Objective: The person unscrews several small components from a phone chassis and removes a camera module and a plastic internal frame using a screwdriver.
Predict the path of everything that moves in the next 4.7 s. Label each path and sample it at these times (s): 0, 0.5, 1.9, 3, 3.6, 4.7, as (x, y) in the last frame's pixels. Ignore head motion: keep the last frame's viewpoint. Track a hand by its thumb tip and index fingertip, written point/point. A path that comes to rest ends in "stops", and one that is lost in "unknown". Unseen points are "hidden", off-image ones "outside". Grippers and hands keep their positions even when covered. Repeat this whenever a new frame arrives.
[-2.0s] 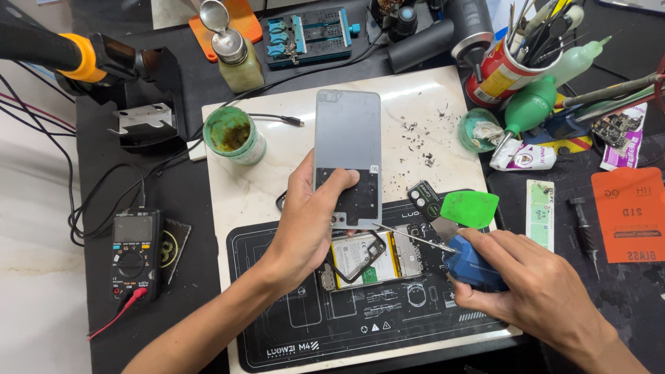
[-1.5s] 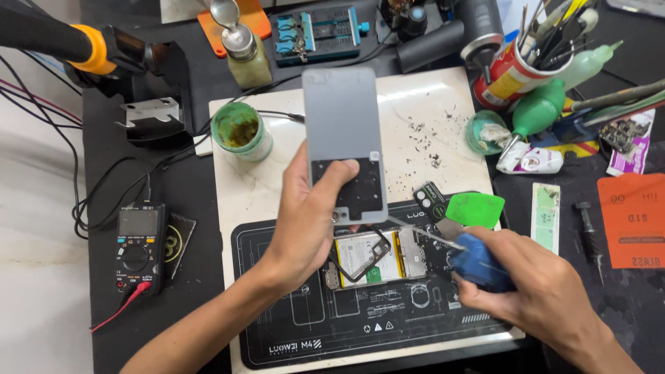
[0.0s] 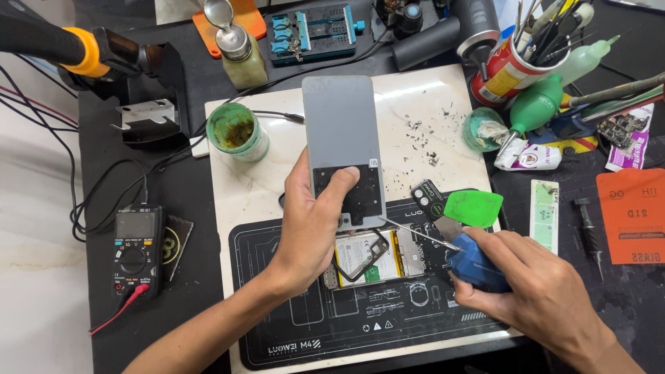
grey phone back cover: (344, 152) (343, 152) (343, 155) (342, 156) (339, 157) (327, 152)
left hand: (353, 170)/(359, 147) (353, 171)/(361, 148) (352, 174)/(360, 152) (352, 171)/(358, 156) (347, 172)/(351, 154) (342, 171)/(344, 149)

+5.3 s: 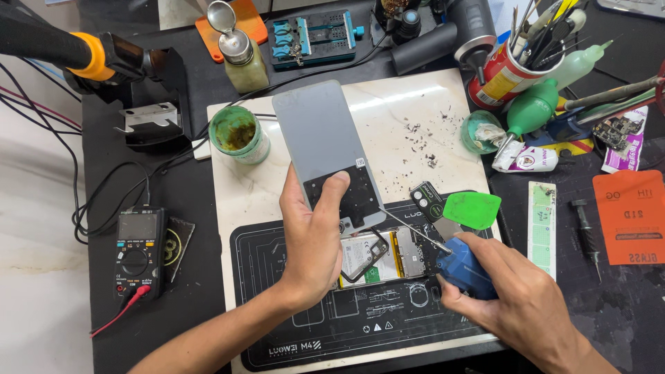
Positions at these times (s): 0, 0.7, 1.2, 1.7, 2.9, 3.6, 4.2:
grey phone back cover: (327, 156) (325, 156) (324, 157) (308, 148) (434, 241) (435, 217) (342, 161)
blue electric rotary tool with metal shaft: (465, 269) (460, 272) (457, 274) (468, 265) (546, 246) (523, 259) (466, 267)
left hand: (343, 176)/(343, 151) (340, 174)/(342, 153) (339, 173)/(340, 151) (325, 166)/(318, 138) (423, 277)/(440, 234) (398, 219)/(398, 202) (362, 186)/(384, 131)
right hand: (445, 284)/(461, 237) (440, 286)/(455, 239) (435, 289)/(450, 244) (447, 280)/(457, 233) (550, 240)/(515, 198) (516, 264)/(483, 230) (449, 282)/(444, 232)

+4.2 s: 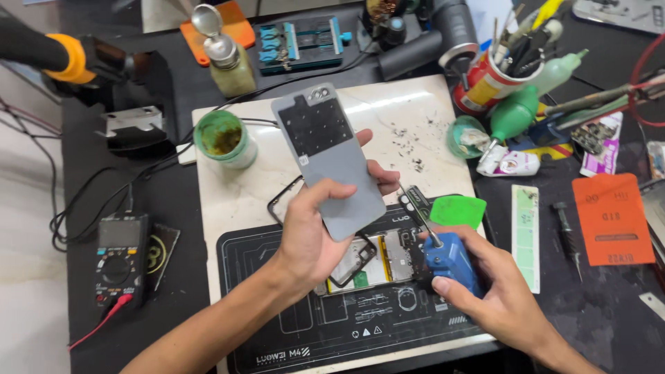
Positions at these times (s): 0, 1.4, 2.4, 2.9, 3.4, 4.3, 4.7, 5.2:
grey phone back cover: (328, 162) (304, 179) (301, 180) (300, 180) (299, 180) (296, 179) (298, 177) (369, 210)
blue electric rotary tool with metal shaft: (452, 267) (440, 277) (433, 283) (425, 287) (424, 288) (416, 298) (432, 294) (458, 285)
left hand: (348, 187)/(371, 133) (308, 179)/(341, 156) (305, 177)/(335, 155) (302, 177)/(331, 155) (303, 177)/(331, 156) (300, 178)/(326, 155) (296, 168)/(331, 146) (332, 154)/(409, 184)
right hand: (435, 282)/(431, 233) (418, 292)/(432, 248) (412, 299)/(424, 251) (407, 304)/(418, 257) (407, 305)/(416, 254) (397, 316)/(406, 265) (418, 313)/(422, 259) (438, 308)/(440, 255)

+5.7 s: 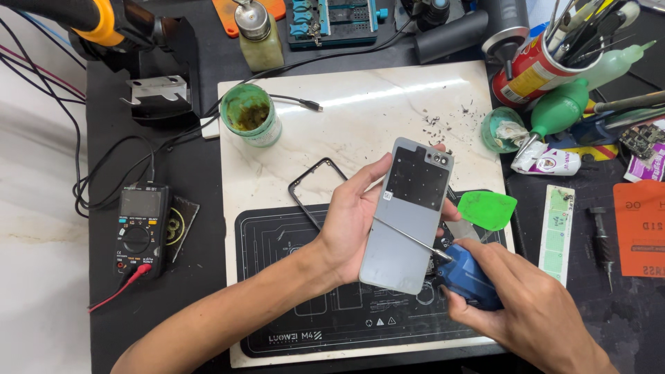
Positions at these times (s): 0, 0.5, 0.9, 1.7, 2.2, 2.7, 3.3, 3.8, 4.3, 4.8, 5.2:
grey phone back cover: (406, 215) (399, 215) (397, 215) (392, 204) (392, 203) (375, 187) (394, 180) (398, 173) (420, 191) (367, 273) (348, 233)
blue electric rotary tool with metal shaft: (469, 277) (462, 287) (463, 285) (458, 296) (458, 298) (462, 290) (480, 291) (500, 262) (522, 264) (472, 286) (520, 251)
left hand: (385, 157)/(444, 154) (379, 154)/(440, 180) (377, 151)/(435, 153) (372, 141)/(428, 143) (372, 142)/(428, 142) (344, 134)/(399, 136) (417, 186)/(403, 127) (403, 157)/(444, 163) (386, 165)/(393, 154) (397, 291)/(399, 273) (383, 227)/(397, 216)
right hand: (453, 297)/(466, 246) (442, 311)/(452, 256) (447, 308)/(454, 257) (438, 320)/(447, 263) (439, 326)/(447, 265) (442, 311)/(452, 256) (500, 279)/(448, 246) (518, 255)/(461, 218) (530, 263)/(471, 229) (467, 305)/(433, 264) (495, 272)/(503, 217)

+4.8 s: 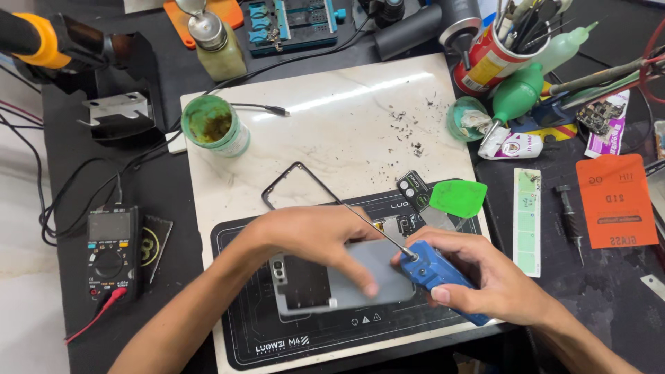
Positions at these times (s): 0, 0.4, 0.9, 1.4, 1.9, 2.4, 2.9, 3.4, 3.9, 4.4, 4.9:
grey phone back cover: (341, 276) (319, 238) (305, 239) (305, 238) (303, 237) (303, 237) (301, 237) (300, 237) (301, 237) (301, 237) (296, 227)
blue electric rotary tool with metal shaft: (442, 278) (486, 238) (485, 242) (481, 248) (481, 247) (480, 248) (479, 250) (481, 252) (481, 254) (481, 254) (472, 257)
left hand: (369, 291)/(374, 273) (351, 229)/(367, 216) (340, 233)/(362, 228) (339, 232)/(359, 228) (334, 234)/(351, 231) (334, 234)/(352, 231) (335, 235)/(356, 229) (333, 234)/(356, 228) (333, 234)/(354, 227) (332, 234)/(354, 226) (329, 224)/(350, 220)
right hand: (436, 297)/(405, 260) (466, 261)/(468, 207) (469, 270)/(468, 210) (467, 279)/(463, 215) (466, 278)/(463, 217) (465, 283)/(463, 217) (467, 285)/(463, 218) (469, 284)/(465, 221) (469, 284)/(464, 223) (468, 286)/(464, 223) (461, 286)/(455, 228)

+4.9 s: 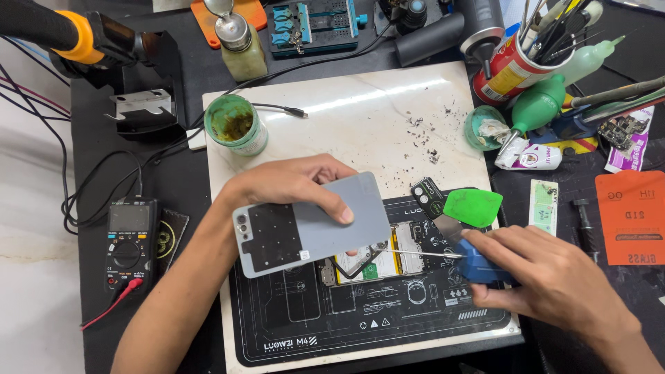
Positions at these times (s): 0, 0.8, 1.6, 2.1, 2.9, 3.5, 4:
blue electric rotary tool with metal shaft: (485, 264) (495, 258) (498, 259) (494, 256) (486, 258) (497, 249) (498, 250)
left hand: (345, 223)/(365, 220) (347, 226)/(367, 219) (343, 213)/(362, 210) (349, 219)/(368, 211) (351, 204)/(370, 193) (349, 208)/(368, 194) (350, 208)/(366, 200)
right hand: (473, 293)/(469, 234) (480, 279)/(481, 223) (479, 288)/(483, 226) (477, 283)/(482, 224) (474, 283)/(479, 228) (479, 273)/(486, 216) (478, 277)/(488, 217)

